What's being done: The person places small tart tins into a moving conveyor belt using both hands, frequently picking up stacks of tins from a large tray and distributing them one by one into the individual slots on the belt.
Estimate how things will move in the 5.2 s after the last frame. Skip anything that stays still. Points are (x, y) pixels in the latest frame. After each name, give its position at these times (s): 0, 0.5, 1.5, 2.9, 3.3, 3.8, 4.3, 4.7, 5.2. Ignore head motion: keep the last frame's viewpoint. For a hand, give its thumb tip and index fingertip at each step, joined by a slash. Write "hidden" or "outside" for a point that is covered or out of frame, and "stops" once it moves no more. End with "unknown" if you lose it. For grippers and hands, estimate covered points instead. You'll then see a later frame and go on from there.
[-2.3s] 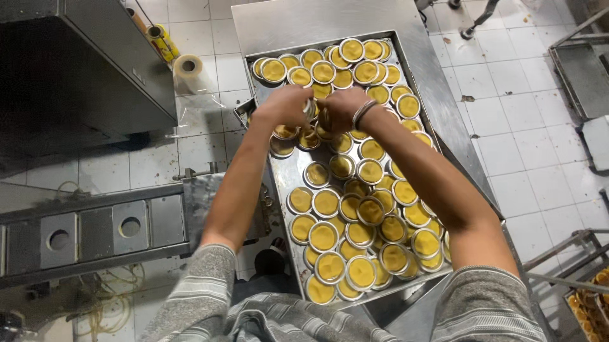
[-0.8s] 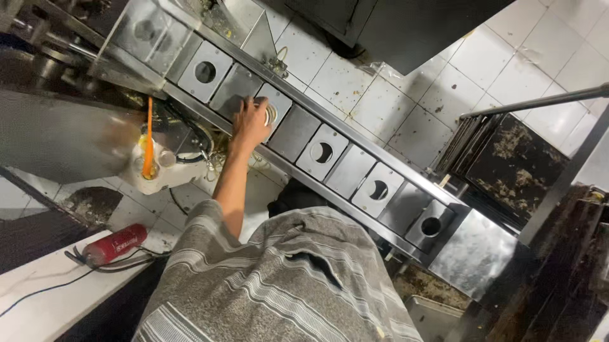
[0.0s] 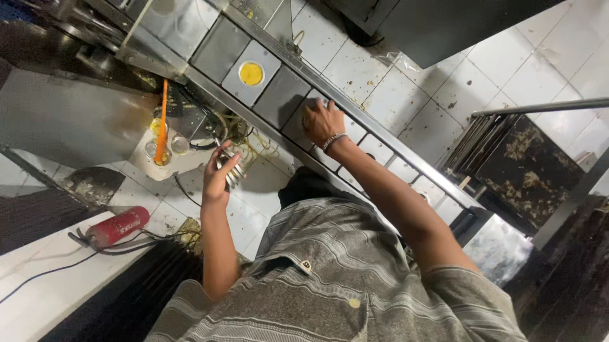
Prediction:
stack of tart tins: (229, 165) (225, 151) (247, 142) (254, 136) (267, 135) (261, 128) (277, 135) (283, 131) (270, 130)
stack of tart tins: (310, 117) (343, 144) (351, 150) (391, 187) (376, 176) (409, 196) (398, 189) (426, 211) (420, 209)
left hand: (238, 159)/(229, 143) (212, 141)/(229, 126) (231, 129)/(254, 118) (242, 122)/(263, 114) (255, 120)/(278, 112) (249, 114)/(271, 108) (270, 122)/(290, 113) (274, 114)/(296, 109) (261, 113)/(283, 107)
right hand: (305, 129)/(307, 117) (342, 156)/(351, 130) (342, 165)/(349, 145) (375, 190)/(402, 180) (361, 179)/(384, 170) (392, 192)/(420, 191) (383, 181)/(398, 178) (414, 199)/(434, 206) (408, 194)/(432, 201)

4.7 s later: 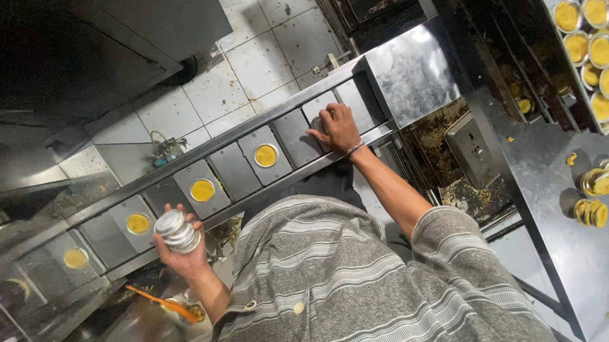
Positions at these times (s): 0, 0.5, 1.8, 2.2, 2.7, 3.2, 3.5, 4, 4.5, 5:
stack of tart tins: (178, 232) (176, 240) (179, 232) (182, 231) (188, 223) (180, 235) (186, 213) (267, 156) (285, 158) (268, 169)
stack of tart tins: (320, 126) (315, 131) (349, 105) (330, 113) (311, 131) (344, 117) (324, 114) hidden hidden hidden
dough-filled tart tin: hidden (295, 139) (65, 299) stops
dough-filled tart tin: hidden hidden hidden hidden hidden hidden hidden hidden (341, 186) (349, 155)
left hand: (152, 239)/(166, 209) (149, 247)/(163, 217) (151, 237)/(167, 209) (155, 237)/(171, 207) (163, 228)/(179, 200) (155, 241)/(171, 212) (160, 217)/(181, 189) (286, 169)/(275, 148) (302, 166)/(294, 148) (261, 158)/(284, 149)
right hand: (303, 133)/(319, 116) (296, 136)/(312, 117) (327, 108)/(350, 95) (312, 121)/(329, 104) (294, 141)/(308, 122) (322, 121)/(339, 103) (310, 125)/(319, 103) (275, 154)/(270, 146) (310, 153)/(304, 145) (309, 138)/(311, 112)

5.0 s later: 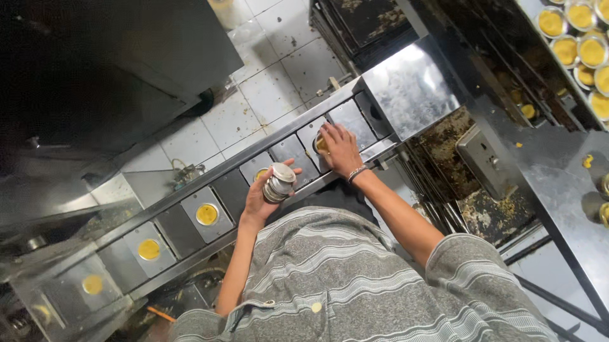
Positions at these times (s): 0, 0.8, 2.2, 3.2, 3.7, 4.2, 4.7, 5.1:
stack of tart tins: (279, 183) (288, 175) (248, 182) (253, 193) (236, 192) (246, 197) (225, 198) (210, 207)
dough-filled tart tin: (324, 143) outside outside outside outside outside hidden hidden
dough-filled tart tin: hidden hidden hidden (201, 218) (164, 247) (120, 275) (66, 309) (66, 309)
dough-filled tart tin: hidden hidden hidden hidden hidden (222, 193) (219, 213) (189, 226)
left hand: (271, 173)/(293, 164) (307, 183)/(295, 163) (240, 171)/(256, 167) (260, 179)/(258, 182) (241, 178)/(240, 182) (253, 178)/(253, 182) (229, 181)/(227, 186) (221, 192)/(213, 197)
right hand: (316, 153)/(317, 129) (295, 175)/(291, 165) (276, 183)/(265, 169) (285, 176)/(274, 160) (257, 194)/(246, 173) (268, 171)/(260, 160) (262, 203)/(247, 182) (237, 213)/(217, 195)

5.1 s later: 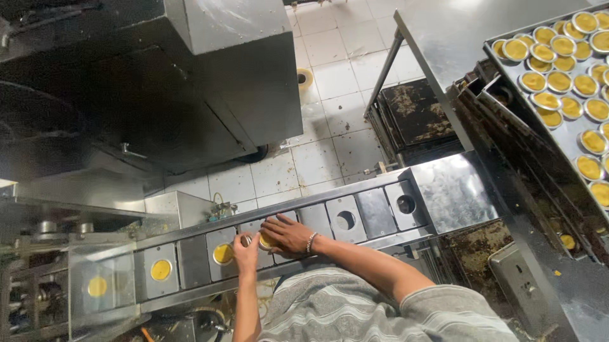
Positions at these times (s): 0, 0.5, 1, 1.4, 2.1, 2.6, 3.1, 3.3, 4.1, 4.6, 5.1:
stack of tart tins: (245, 242) (244, 253) (228, 257) (272, 241) (234, 246) (222, 248) (253, 243) (242, 245) (260, 239) hidden hidden
dough-filled tart tin: (266, 239) (266, 242) (214, 245) (214, 245) (214, 245) (214, 245) (214, 245) (214, 245) hidden hidden hidden
left hand: (260, 232)/(250, 235) (255, 246)/(244, 244) (244, 256)/(224, 249) (291, 240)/(267, 228) (248, 242)/(229, 239) (235, 242)/(216, 240) (270, 239)/(251, 231) (257, 239)/(240, 235) (269, 241)/(259, 228) (323, 183)/(314, 172) (583, 170)/(597, 155)
right hand: (269, 255)/(258, 233) (268, 256)/(256, 236) (274, 230)/(268, 217) (331, 214)/(328, 207) (332, 224)/(330, 219) (335, 223)/(332, 218) (335, 223)/(333, 218) (333, 224)/(331, 219) (375, 236)/(374, 230) (543, 226)/(538, 216) outside

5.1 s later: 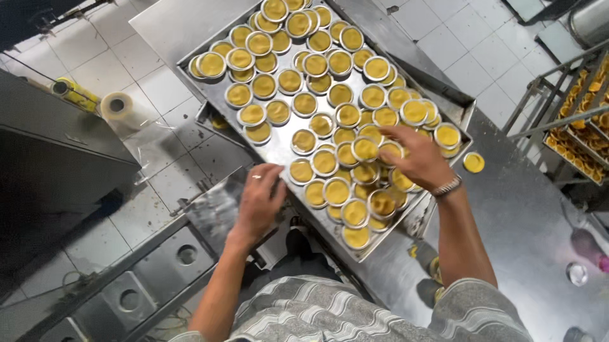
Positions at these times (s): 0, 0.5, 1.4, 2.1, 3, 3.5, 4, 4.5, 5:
stack of tart tins: hidden (324, 161) (310, 155) (316, 138) (316, 135) (314, 114) (305, 116) (311, 114) (317, 121)
stack of tart tins: hidden (354, 145) (345, 143) (340, 104) (335, 81) (332, 68) (316, 89) (332, 85) (316, 81)
left hand: (280, 186)/(282, 170) (340, 185)/(338, 155) (330, 174)/(315, 145) (323, 158)/(325, 129) (335, 151)/(332, 131) (328, 134)/(324, 107) (319, 120)/(310, 98) (324, 128)/(317, 103) (329, 142)/(318, 107)
right hand: (377, 159)/(376, 138) (356, 166)/(342, 142) (361, 166)/(337, 142) (351, 123)/(337, 101) (339, 101)/(327, 76) (335, 94)/(323, 66) (328, 107)/(313, 85) (338, 107)/(324, 85) (324, 105)/(308, 83)

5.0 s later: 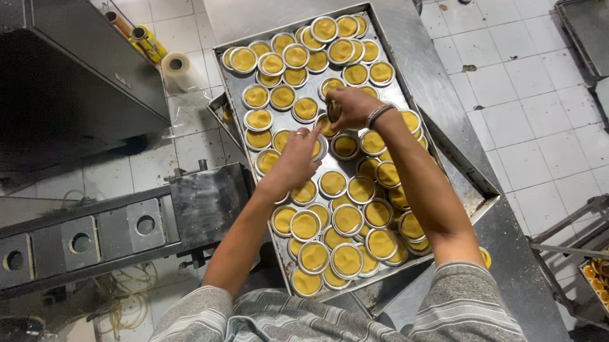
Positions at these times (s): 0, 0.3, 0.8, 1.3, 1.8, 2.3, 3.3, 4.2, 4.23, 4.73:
stack of tart tins: (314, 147) (286, 140) (299, 134) (270, 165) (276, 161) (267, 178) (304, 186) (295, 171) (288, 165) (35, 207)
stack of tart tins: (334, 108) (324, 122) (338, 118) (344, 146) (389, 125) (426, 172) (424, 178) (390, 201) (390, 201) (157, 227)
left hand: (318, 173)/(320, 134) (288, 163)/(292, 131) (306, 156)/(303, 124) (277, 187)/(284, 164) (277, 183)/(285, 157) (273, 198)/(278, 174) (307, 195)/(319, 191) (294, 199)/(311, 160) (289, 196)/(307, 156) (9, 205)/(54, 183)
right hand: (332, 135)/(326, 107) (318, 145)/(318, 116) (331, 148)/(334, 117) (344, 166)/(339, 138) (402, 105)/(369, 104) (453, 158)/(415, 145) (450, 163)/(414, 149) (415, 190)/(391, 165) (412, 191)/(390, 165) (156, 217)/(156, 193)

